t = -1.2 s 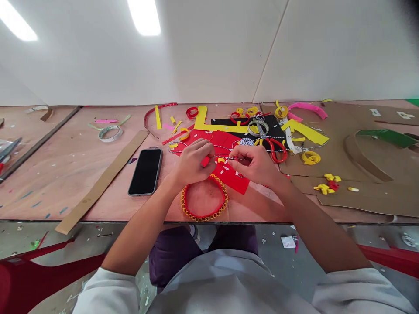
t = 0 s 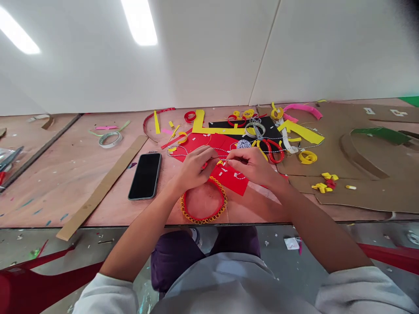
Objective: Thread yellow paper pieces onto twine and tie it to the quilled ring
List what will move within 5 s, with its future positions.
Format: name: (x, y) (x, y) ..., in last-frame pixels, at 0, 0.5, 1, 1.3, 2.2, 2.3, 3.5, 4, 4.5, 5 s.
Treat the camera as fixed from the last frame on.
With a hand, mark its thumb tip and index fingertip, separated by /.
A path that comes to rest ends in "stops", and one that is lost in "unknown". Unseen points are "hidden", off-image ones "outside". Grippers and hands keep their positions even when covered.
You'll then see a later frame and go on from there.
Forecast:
black and white twine: (222, 158) (223, 157) (223, 158) (224, 157) (223, 157) (222, 156) (222, 163) (225, 163) (225, 159) (231, 157)
left hand: (216, 159)/(216, 165) (214, 159)/(212, 166) (216, 158)/(211, 166) (217, 158)/(210, 167) (221, 155)/(216, 160) (219, 154)/(214, 160) (215, 161)/(211, 164) (221, 166)/(220, 169) (220, 164)/(223, 167) (223, 158)/(223, 161)
right hand: (227, 162)/(228, 168) (232, 160)/(237, 167) (232, 159)/(240, 167) (233, 158)/(241, 166) (229, 160)/(229, 170) (228, 159)/(230, 169) (230, 154)/(226, 165) (221, 160)/(219, 157) (225, 156)/(221, 155) (235, 142)/(236, 143)

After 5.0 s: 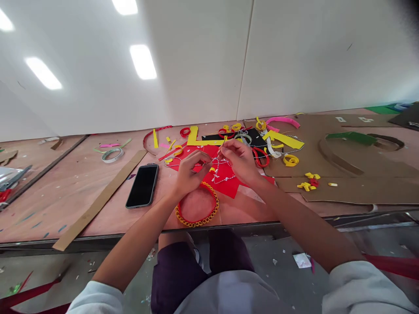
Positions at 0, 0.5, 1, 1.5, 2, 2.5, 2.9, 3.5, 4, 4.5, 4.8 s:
red and yellow quilled ring: (197, 205) (197, 205) (197, 205) (197, 205) (197, 205) (197, 203) (200, 200) (199, 174) (198, 169) (200, 172) (198, 173)
black and white twine: (217, 161) (217, 161) (217, 162) (218, 160) (224, 162) (226, 166) (225, 169) (214, 166) (213, 168) (210, 175) (211, 179)
left hand: (211, 163)/(211, 166) (201, 153)/(203, 162) (221, 172)/(217, 175) (217, 169)/(214, 174) (207, 162)/(208, 168) (201, 184)/(202, 186) (201, 179)/(202, 178) (202, 164)/(198, 161) (204, 165)/(199, 159) (199, 154)/(202, 158) (200, 155)/(196, 161)
right hand: (219, 148)/(221, 150) (222, 145)/(227, 146) (217, 149)/(223, 150) (221, 146)/(226, 148) (231, 140)/(235, 142) (225, 147)/(230, 148) (222, 153)/(224, 156) (219, 166)/(213, 170) (216, 166)/(211, 166) (212, 167)/(205, 164) (205, 175)/(208, 160)

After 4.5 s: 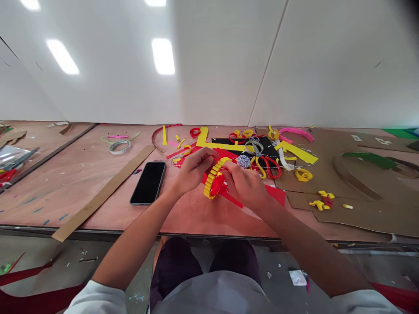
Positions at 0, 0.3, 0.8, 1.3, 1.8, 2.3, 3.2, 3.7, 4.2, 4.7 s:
red and yellow quilled ring: (217, 177) (216, 177) (216, 183) (222, 185) (228, 183) (230, 172) (239, 151) (229, 159) (227, 161) (225, 163)
black and white twine: (223, 181) (224, 185) (225, 184) (209, 163) (199, 158) (215, 128) (227, 156) (228, 167) stops
left hand: (215, 157)/(216, 161) (215, 158)/(210, 164) (219, 163)/(210, 167) (187, 136)/(182, 138) (160, 122)/(156, 124) (167, 82)/(160, 96) (221, 158)/(217, 159) (223, 166)/(222, 165) (214, 164)/(209, 171) (222, 175)/(223, 181)
right hand: (226, 172)/(220, 168) (218, 180)/(222, 164) (226, 168)/(223, 168) (225, 168)/(223, 168) (227, 162)/(225, 164) (235, 152)/(235, 154) (255, 145)/(255, 143) (245, 150)/(245, 149) (239, 155)/(238, 153) (237, 156)/(236, 154)

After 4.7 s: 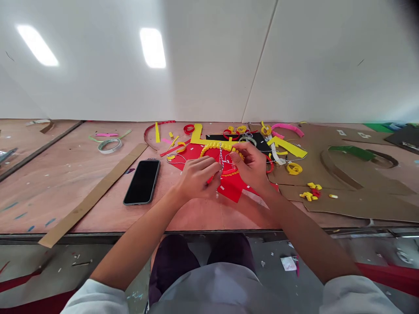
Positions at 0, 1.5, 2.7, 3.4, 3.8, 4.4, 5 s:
red and yellow quilled ring: (221, 160) (223, 159) (223, 158) (219, 169) (217, 176) stops
black and white twine: (221, 164) (221, 166) (229, 174) (225, 184) (219, 182) stops
left hand: (217, 171)/(219, 177) (214, 148)/(212, 153) (226, 200)/(221, 205) (208, 138)/(214, 147) (215, 160)/(207, 165) (211, 156)/(206, 163) (214, 163)/(212, 162)
right hand: (231, 152)/(231, 150) (232, 151)/(231, 151) (238, 147)/(236, 146) (232, 157)/(229, 156) (227, 163)/(225, 162) (220, 166)/(220, 166) (221, 161)/(220, 159)

